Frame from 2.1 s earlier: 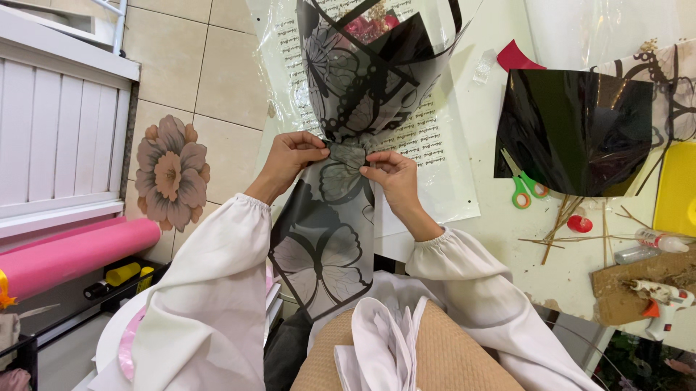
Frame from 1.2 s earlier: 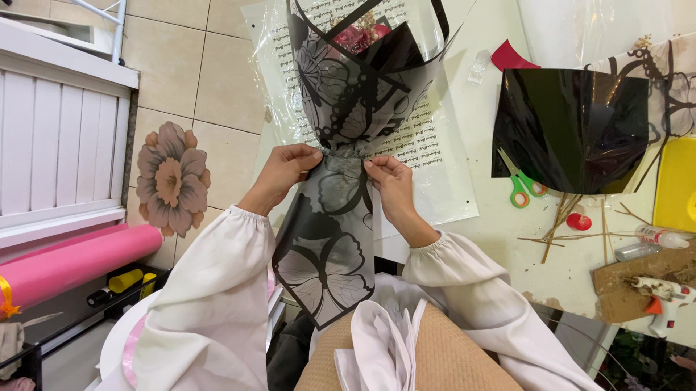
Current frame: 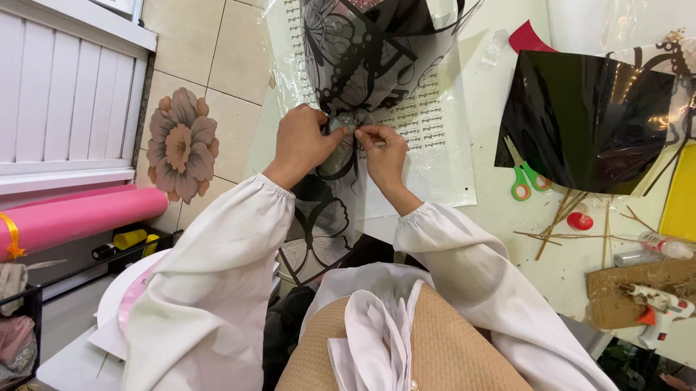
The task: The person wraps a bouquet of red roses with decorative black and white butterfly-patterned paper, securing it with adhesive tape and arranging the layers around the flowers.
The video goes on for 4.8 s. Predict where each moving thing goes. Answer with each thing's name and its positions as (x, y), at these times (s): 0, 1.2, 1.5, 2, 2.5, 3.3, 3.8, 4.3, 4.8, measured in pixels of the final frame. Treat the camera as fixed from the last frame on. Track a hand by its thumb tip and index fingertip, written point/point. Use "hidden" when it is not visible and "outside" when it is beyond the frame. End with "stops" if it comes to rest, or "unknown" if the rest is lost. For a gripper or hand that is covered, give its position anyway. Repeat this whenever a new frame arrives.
strip of clear adhesive tape: hidden hidden outside outside outside (404, 151) (350, 123) (350, 121) (353, 127)
left hand: (342, 129)/(325, 123) (350, 136)/(324, 122) (348, 134)/(319, 127) (351, 131)/(320, 124) (351, 130)/(319, 125) (352, 136)/(312, 116) (352, 132)/(318, 116) (350, 133)/(325, 118) (350, 132)/(324, 119)
right hand: (357, 132)/(360, 129) outside outside outside outside (409, 167)/(409, 152) (355, 127)/(359, 120) (352, 121)/(362, 118) (354, 130)/(359, 122)

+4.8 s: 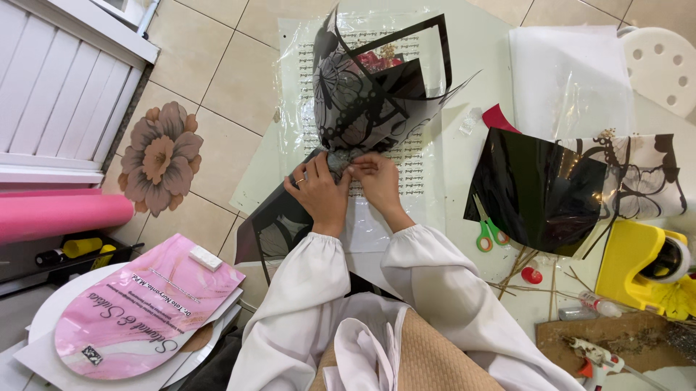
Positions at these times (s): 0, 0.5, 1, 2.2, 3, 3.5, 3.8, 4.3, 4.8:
strip of clear adhesive tape: hidden hidden hidden hidden hidden (663, 318) (655, 320) (506, 224) (323, 148)
right hand: (347, 167)/(353, 162) (352, 164)/(355, 159) (346, 164)/(362, 169) (362, 186)/(342, 166) (652, 296)/(666, 293) (656, 332)/(660, 326) (657, 327)/(660, 331) (511, 229)/(512, 223) (333, 155)/(320, 138)

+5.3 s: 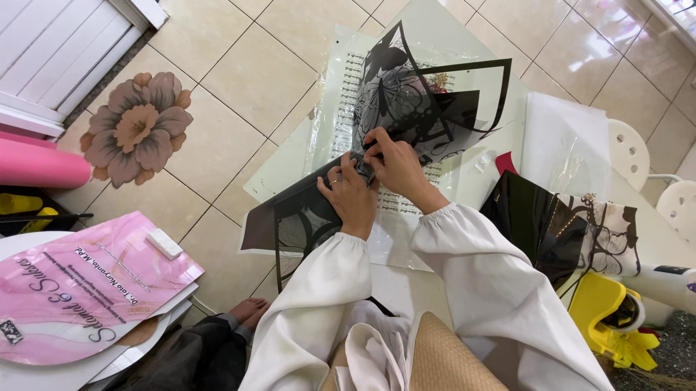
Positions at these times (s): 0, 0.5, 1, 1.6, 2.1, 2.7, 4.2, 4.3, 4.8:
red rose bouquet in butterfly wrapping: (383, 136) (384, 138) (383, 134) (382, 134) (381, 136) (383, 137) (451, 76) (475, 77) (535, 139)
strip of clear adhesive tape: (365, 152) (364, 152) (366, 152) (364, 156) (361, 158) (365, 166) hidden hidden hidden
left hand: (374, 179)/(348, 153) (372, 178)/(351, 155) (374, 176)/(351, 156) (364, 175)/(351, 155) (368, 176)/(351, 156) (365, 166)/(355, 157) (419, 143)/(419, 95) (443, 158)/(445, 103) (470, 164)/(466, 138)
right hand: (370, 158)/(366, 142) (372, 159)/(365, 137) (370, 163)/(370, 134) (368, 156)/(365, 139) (375, 163)/(363, 157) (389, 194)/(370, 172) (460, 179)/(474, 97) (476, 170)/(509, 85) (536, 134)/(641, 93)

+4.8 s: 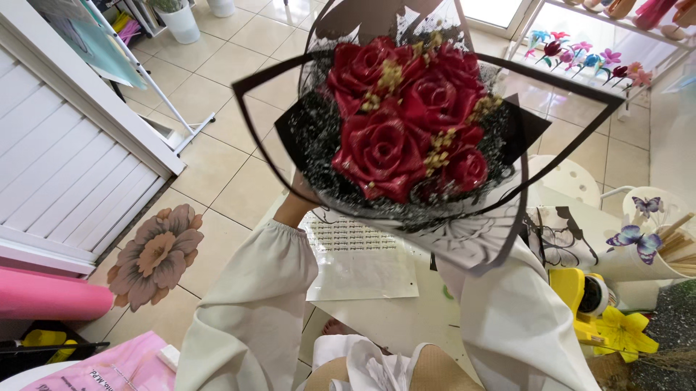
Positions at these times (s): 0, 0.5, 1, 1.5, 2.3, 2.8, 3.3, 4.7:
red rose bouquet in butterfly wrapping: (397, 147) (346, 115) (346, 172) (325, 189) (318, 195) stops
translucent butterfly-patterned paper sheet: (557, 234) (557, 234) (557, 234) (557, 234) (579, 231) (545, 189) (539, 238) (431, 282)
left hand: (358, 166)/(350, 152) (333, 160)/(329, 147) (341, 177)/(333, 186) (315, 198)/(312, 198) (333, 205)/(308, 173) (407, 234)/(393, 204) (470, 233)/(466, 227) (415, 329)/(412, 308)
right hand: (399, 145)/(432, 108) (372, 175)/(372, 133) (337, 191)/(361, 187) (345, 229)/(357, 216) (534, 221)/(532, 218) (597, 181)/(591, 178) (621, 221)/(614, 217) (438, 335)/(437, 332)

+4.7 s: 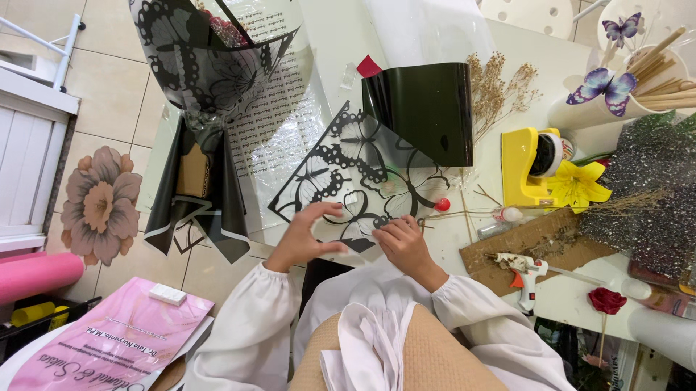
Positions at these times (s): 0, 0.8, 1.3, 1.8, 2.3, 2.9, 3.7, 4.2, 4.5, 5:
translucent butterfly-patterned paper sheet: (359, 182) (336, 177) (339, 207) (335, 193) (337, 190) (335, 185) (331, 189) (330, 188) (330, 188) (322, 190)
left hand: (343, 241)/(337, 219) (285, 206)/(285, 203) (282, 247)/(285, 247) (300, 222)/(298, 222) (321, 224)/(318, 213) (337, 217)/(315, 202) (335, 222)/(314, 206) (334, 219)/(310, 203) stops
right hand: (375, 235)/(374, 233) (412, 199)/(411, 198) (422, 215)/(421, 218) (416, 234)/(414, 235) (423, 244)/(418, 237) (412, 244)/(416, 224) (409, 243)/(405, 229) (406, 244)/(405, 225) (399, 234)/(399, 219) (356, 164)/(372, 144)

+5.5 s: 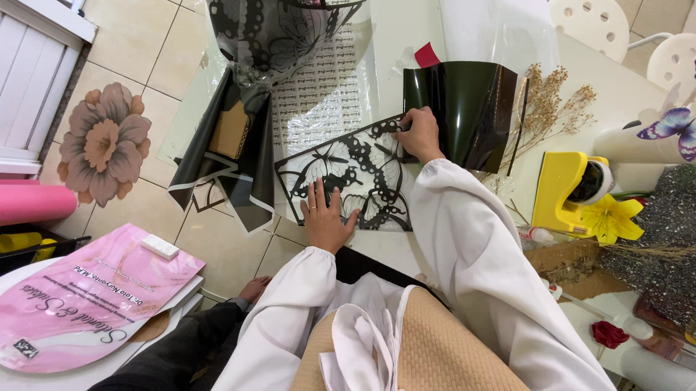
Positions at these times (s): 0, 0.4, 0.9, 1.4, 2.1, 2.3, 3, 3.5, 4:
translucent butterfly-patterned paper sheet: (353, 176) (340, 180) (337, 182) (355, 183) (360, 174) (361, 174) (349, 181) stops
left hand: (358, 211)/(336, 190) (357, 211)/(336, 190) (358, 211)/(336, 190) (351, 206)/(344, 177) (347, 202)/(346, 173) (347, 202)/(346, 173) (341, 200)/(343, 170) stops
right hand: (395, 136)/(403, 122) (354, 162)/(355, 164) (360, 179)/(338, 166) (398, 167)/(366, 161) (432, 153)/(425, 156) (418, 166)/(423, 163) (359, 169)/(364, 160) (355, 168)/(358, 160) (355, 174)/(359, 165)

